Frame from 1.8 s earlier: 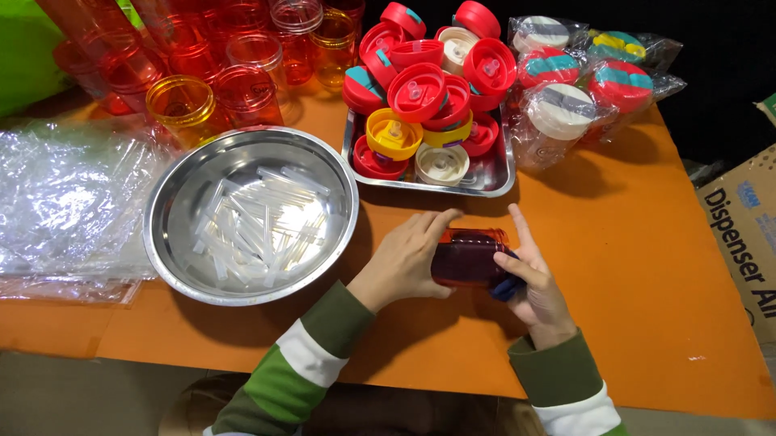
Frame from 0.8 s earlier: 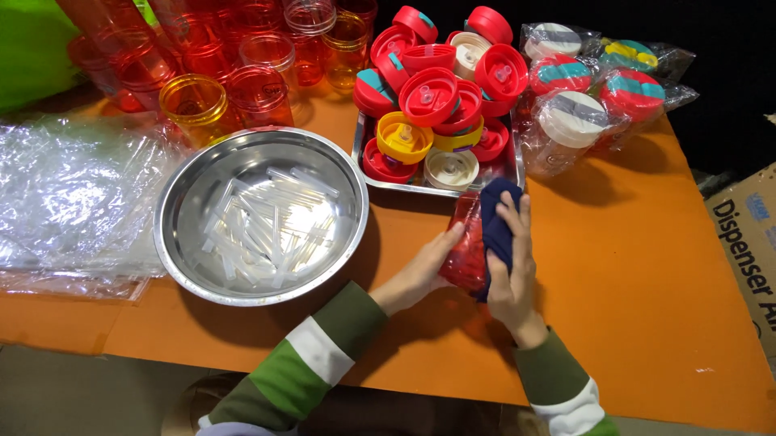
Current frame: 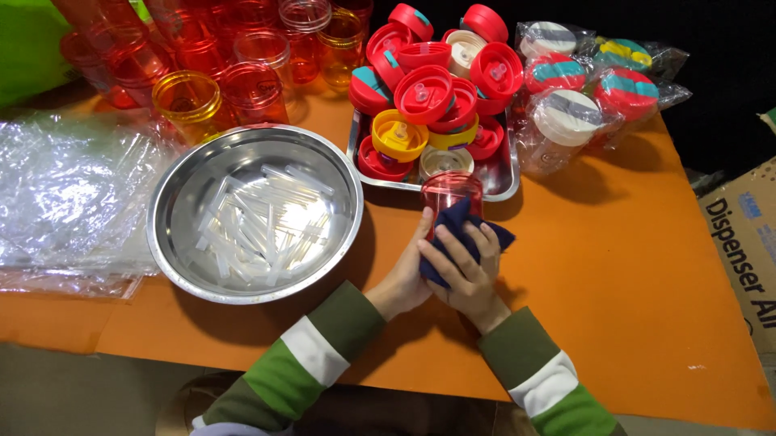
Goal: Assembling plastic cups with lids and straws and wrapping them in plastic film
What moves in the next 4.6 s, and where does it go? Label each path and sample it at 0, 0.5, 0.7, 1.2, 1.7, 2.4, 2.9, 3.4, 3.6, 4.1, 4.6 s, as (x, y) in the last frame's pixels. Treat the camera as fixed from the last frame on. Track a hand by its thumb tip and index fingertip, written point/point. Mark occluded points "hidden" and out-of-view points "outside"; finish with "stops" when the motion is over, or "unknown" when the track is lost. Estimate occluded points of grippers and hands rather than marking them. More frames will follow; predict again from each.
translucent red plastic cup: (451, 218) (458, 227) (460, 234) (451, 225) (470, 244) (414, 200) stops
navy blue cloth: (461, 242) (479, 244) (495, 231) (477, 236) (505, 235) (545, 222) (506, 230) (480, 248) (477, 245) (490, 263) (493, 260)
left hand: (428, 210)/(471, 224) (464, 239)/(461, 219) (472, 244)/(467, 215) (458, 231)/(453, 204) (474, 268)/(468, 209) (425, 232)/(388, 171) (458, 258)/(453, 215) (454, 236)/(457, 219) (451, 232)/(452, 219) (449, 240)/(454, 241) (435, 249)/(459, 257)
right hand: (425, 270)/(421, 244) (453, 272)/(456, 246) (494, 250)/(483, 212) (466, 274)/(475, 212) (511, 224)/(503, 187) (570, 209)/(560, 196) (533, 222)/(533, 195) (511, 259)/(512, 225) (503, 263)/(506, 231) (525, 251)/(531, 241) (531, 245)/(535, 248)

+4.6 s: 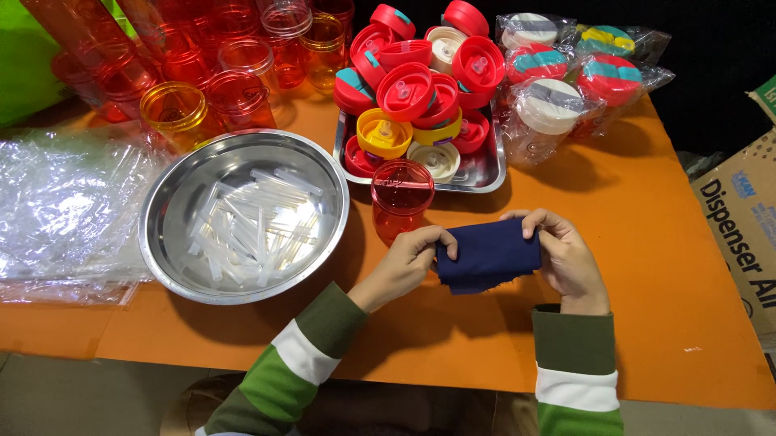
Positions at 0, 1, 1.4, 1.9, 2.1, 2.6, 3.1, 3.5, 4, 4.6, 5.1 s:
navy blue cloth: (487, 254) (488, 243) (492, 246) (530, 194) (497, 194) (498, 191) (535, 192) (471, 212) (488, 223) (478, 242) (476, 250)
red lid with teal flip tab: (405, 91) (405, 91) (405, 91) (405, 91) (405, 92) (412, 82) (470, 227) (453, 234) (460, 245) (461, 251) (458, 254)
left hand: (429, 245)/(452, 253) (460, 258)/(443, 243) (467, 263)/(458, 249) (409, 141)/(403, 116) (409, 130)/(400, 100) (413, 108)/(403, 100) (457, 217)/(466, 211) (443, 220)/(456, 217) (450, 217)/(466, 217) (455, 218)/(472, 228) (450, 224)/(468, 232)
right hand: (525, 237)/(529, 240) (533, 216)/(526, 210) (500, 249)/(491, 234) (532, 212)/(541, 179) (496, 232)/(501, 183) (500, 221)/(500, 179) (537, 210)/(547, 180) (466, 252)/(467, 213) (485, 250)/(481, 223) (470, 257)/(472, 213) (475, 266)/(462, 230)

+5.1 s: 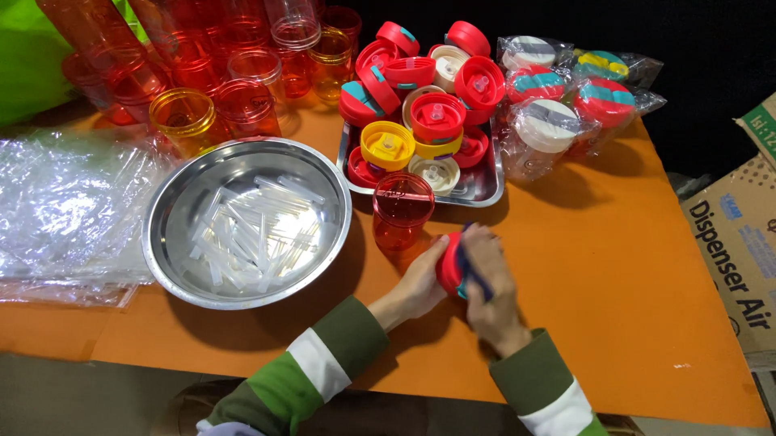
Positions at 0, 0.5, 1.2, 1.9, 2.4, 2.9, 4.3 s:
navy blue cloth: (474, 260) (471, 272) (472, 273) (475, 272) (511, 256) stops
red lid with teal flip tab: (456, 264) (458, 267) (478, 261) (470, 264) stops
left hand: (448, 234)/(466, 242) (455, 245)/(466, 248) (477, 259)/(478, 261) (460, 265)/(464, 266) (458, 259)/(464, 262) (466, 266)/(469, 268) (464, 264)/(468, 266)
right hand: (472, 276)/(461, 240) (471, 287)/(461, 247) (466, 289)/(454, 253) (469, 282)/(456, 249) (502, 243)/(503, 229) (500, 239)/(499, 228) (502, 251)/(498, 244)

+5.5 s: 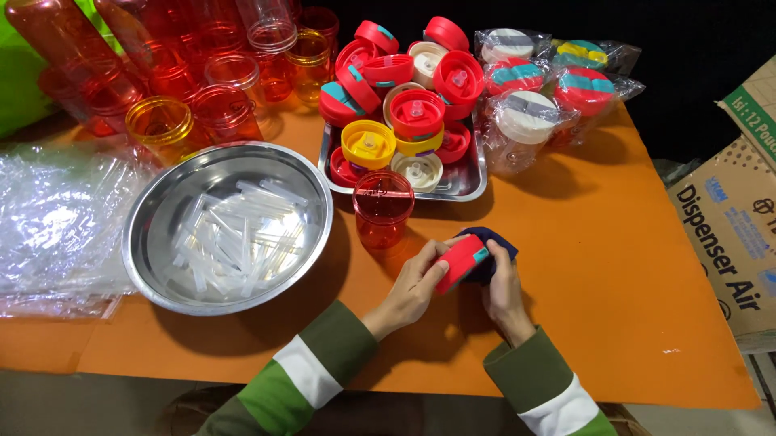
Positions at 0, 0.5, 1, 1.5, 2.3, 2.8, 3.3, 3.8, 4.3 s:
navy blue cloth: (491, 251) (463, 262) (473, 261) (494, 254) (500, 253) (496, 251) (488, 255) (463, 265) (492, 253)
right hand: (482, 231)/(474, 232) (458, 274)/(447, 242) (467, 268)/(460, 236) (493, 251)/(483, 242) (493, 239)/(486, 230) (489, 238)/(470, 230) (487, 253)/(467, 230) (456, 279)/(442, 253) (501, 239)/(470, 237)

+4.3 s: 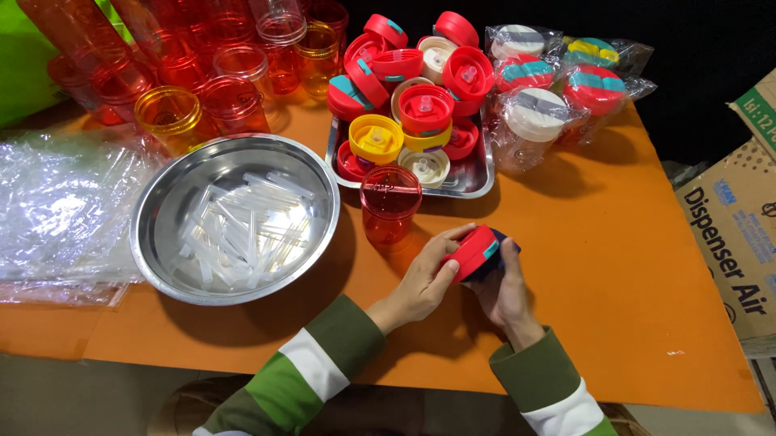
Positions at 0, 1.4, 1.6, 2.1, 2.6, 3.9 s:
left hand: (457, 260)/(462, 261) (463, 283)/(471, 251) (470, 281)/(461, 239) (467, 274)/(468, 240) (467, 283)/(467, 248) (464, 274)/(463, 240)
right hand: (509, 238)/(477, 235) (505, 254)/(481, 227) (504, 253)/(483, 229) (507, 247)/(484, 228) (510, 253)/(487, 225) (503, 246)/(482, 223)

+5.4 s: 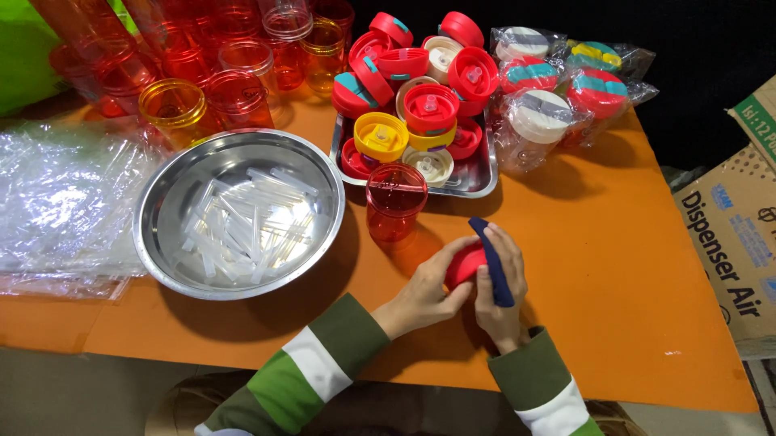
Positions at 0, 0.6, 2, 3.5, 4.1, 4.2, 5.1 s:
navy blue cloth: (493, 262) (494, 263) (488, 250) (456, 268) (512, 246) (510, 250) (516, 281)
red lid with teal flip tab: (468, 266) (463, 264) (458, 253) (469, 239) (491, 267) (476, 266) (472, 266)
left hand: (469, 282)/(475, 237) (465, 261)/(463, 223) (440, 239)/(450, 220) (440, 225)/(453, 217) (489, 286)/(496, 262) (488, 295)/(497, 276) (471, 298)/(458, 230)
right hand: (484, 264)/(487, 232) (488, 272)/(487, 237) (457, 270)/(471, 229) (438, 297)/(429, 259) (520, 230)/(502, 227) (511, 228)/(500, 226) (510, 280)/(511, 264)

